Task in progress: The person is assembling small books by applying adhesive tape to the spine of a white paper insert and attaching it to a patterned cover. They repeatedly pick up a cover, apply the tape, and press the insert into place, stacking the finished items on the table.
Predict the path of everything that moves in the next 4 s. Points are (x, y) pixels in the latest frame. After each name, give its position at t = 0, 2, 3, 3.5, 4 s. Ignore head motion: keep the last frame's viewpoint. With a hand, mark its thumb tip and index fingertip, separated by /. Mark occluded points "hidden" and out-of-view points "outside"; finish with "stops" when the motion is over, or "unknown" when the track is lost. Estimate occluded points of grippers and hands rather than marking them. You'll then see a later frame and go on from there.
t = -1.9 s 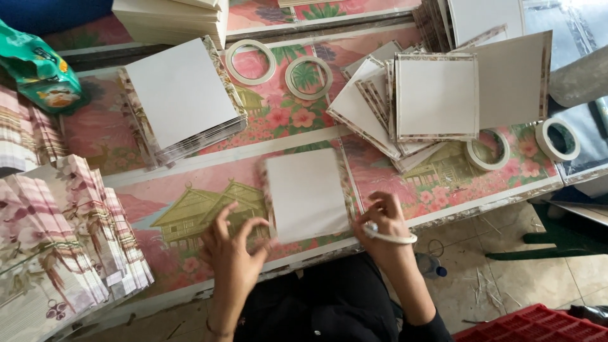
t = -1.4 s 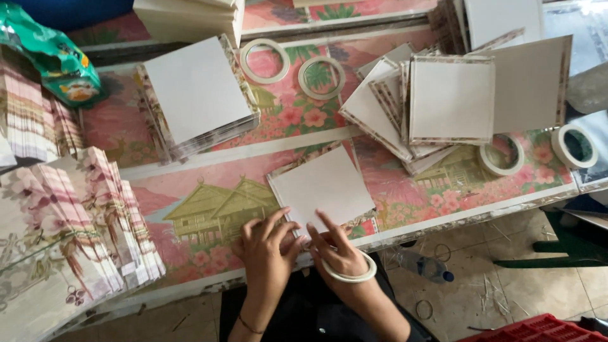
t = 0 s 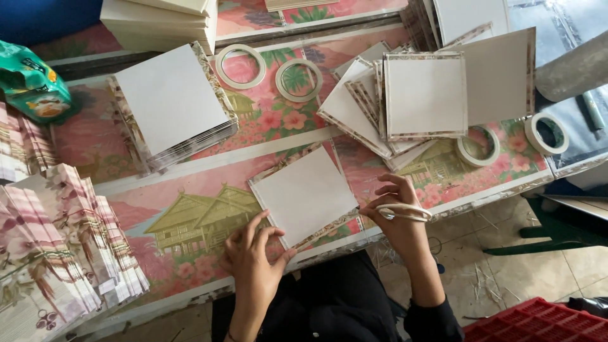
white card with floral border: (304, 195) (305, 224) (313, 202) (314, 205) (315, 211)
thin white tape roll: (404, 212) hidden (349, 277) (343, 266) (336, 288)
left hand: (295, 253)/(284, 241) (256, 238)/(240, 219) (292, 242)/(283, 220) (294, 253)/(281, 223) (292, 257)/(288, 255)
right hand: (361, 211)/(375, 191) (321, 269)/(330, 279) (309, 261)/(306, 250) (305, 252)/(307, 250) (295, 278)/(300, 275)

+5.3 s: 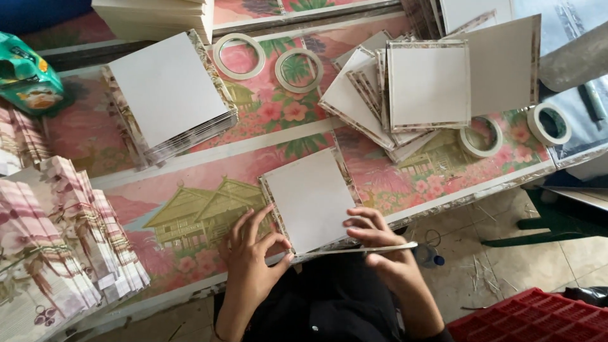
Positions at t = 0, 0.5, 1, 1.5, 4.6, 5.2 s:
white card with floral border: (312, 200) (309, 196) (305, 195) (306, 199) (324, 186) (317, 193)
thin white tape roll: (388, 248) (401, 239) (405, 218) (395, 220) hidden (360, 283)
left hand: (289, 257)/(286, 253) (289, 249)/(287, 248) (291, 252)/(287, 248) (291, 255)/(287, 246) (301, 245)/(289, 222) (301, 246)/(292, 223)
right hand: (370, 260)/(350, 232) (356, 240)/(360, 239) (359, 212)/(363, 211) (360, 214)/(362, 213) (335, 240)/(331, 229) (320, 262)/(320, 260)

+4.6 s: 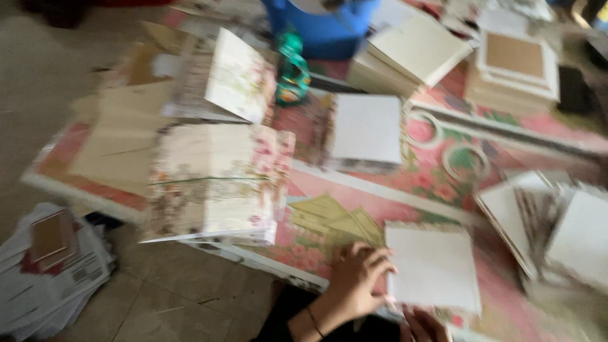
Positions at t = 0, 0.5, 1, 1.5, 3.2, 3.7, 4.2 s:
white card with floral border: (432, 269) (436, 268) (438, 268) (436, 266) (433, 257) (408, 250) (411, 256)
left hand: (392, 303)/(394, 275) (389, 304)/(395, 278) (391, 308)/(396, 277) (406, 314)/(396, 278) (407, 293)/(414, 266) (426, 278)/(425, 276) (434, 312)/(427, 276)
right hand: (406, 326)/(409, 313) (406, 329)/(408, 327) (413, 322)/(415, 321) (407, 311)/(412, 311) unknown

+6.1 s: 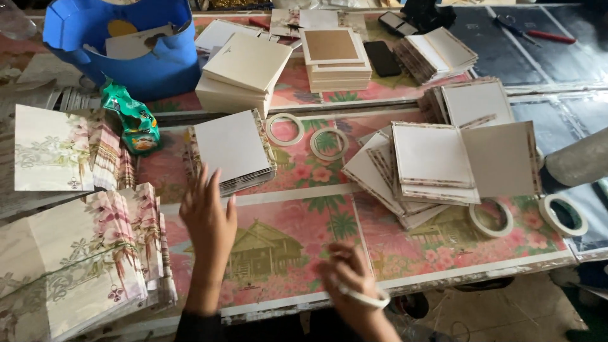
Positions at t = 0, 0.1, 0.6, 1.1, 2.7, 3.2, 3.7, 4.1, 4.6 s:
thin white tape roll: (364, 295) (353, 306) (382, 322) (390, 305) (353, 340) (343, 283) (382, 275) (389, 299) (374, 300)
thin cardboard tape core ring: hidden hidden hidden hidden outside (323, 287) (175, 241) (201, 244) (201, 244)
left hand: (231, 198)/(218, 174) (231, 189)/(220, 161) (333, 306)/(329, 289) (333, 306)/(337, 319) (367, 300)/(386, 319) (312, 267)/(314, 277) (218, 226)/(204, 213) (349, 297)/(356, 292) (322, 284)/(320, 281)
right hand: (326, 272)/(321, 264) (309, 290)/(306, 281) (346, 300)/(342, 297) (425, 286)/(366, 257) unknown

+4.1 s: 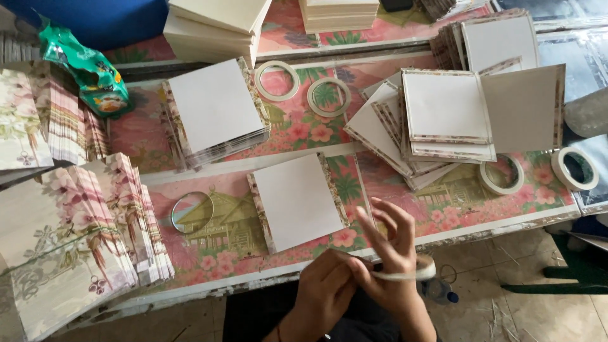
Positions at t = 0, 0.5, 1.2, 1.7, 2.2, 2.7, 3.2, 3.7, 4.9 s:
white card with floral border: (298, 201) (298, 201) (297, 201) (298, 201) (297, 201) (297, 202) (317, 201) stops
thin white tape roll: (404, 272) (385, 269) (343, 248) (344, 244) (385, 232) (381, 236) (344, 275) (356, 271) (400, 221)
left hand: (358, 269)/(365, 262) (327, 252)/(325, 250) (270, 245)/(273, 243) (275, 247)/(273, 243) (274, 251)/(271, 245) (274, 252)/(272, 244) (310, 252)/(305, 239) (301, 254)/(296, 237) (304, 255)/(292, 251)
right hand: (350, 260)/(358, 215) (338, 239)/(327, 224) (296, 249)/(300, 248) (302, 242)/(304, 240) (342, 227)/(346, 228) (347, 223)/(352, 224) (315, 255)/(318, 255) (321, 251)/(321, 248) (365, 212)/(370, 208)

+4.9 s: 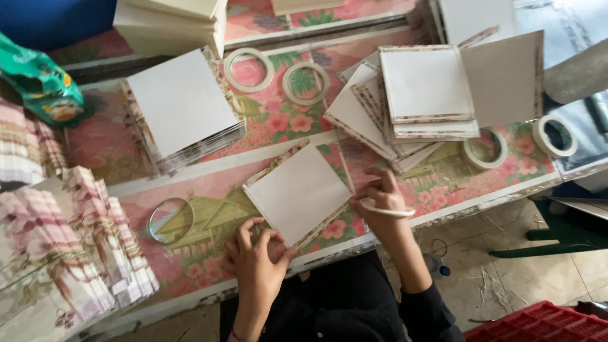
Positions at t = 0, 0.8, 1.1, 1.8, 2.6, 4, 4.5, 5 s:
white card with floral border: (298, 193) (316, 195) (315, 201) (314, 199) (316, 195) (319, 196) (318, 197) (305, 192)
thin white tape roll: (388, 208) (348, 269) (360, 270) (383, 238) (399, 231) (364, 256) (413, 225) (381, 249)
left hand: (294, 252)/(281, 250) (300, 244)/(292, 235) (301, 253)/(292, 236) (307, 254)/(293, 240) (294, 245)/(281, 228) (311, 250)/(299, 241) (308, 251)/(297, 246) (292, 235)/(277, 217)
right hand: (352, 201)/(357, 198) (305, 269)/(305, 241) (320, 255)/(320, 252) (337, 237)/(341, 231) (369, 213)/(371, 216) (322, 245)/(326, 239) (374, 213)/(378, 212) (351, 228)/(352, 226)

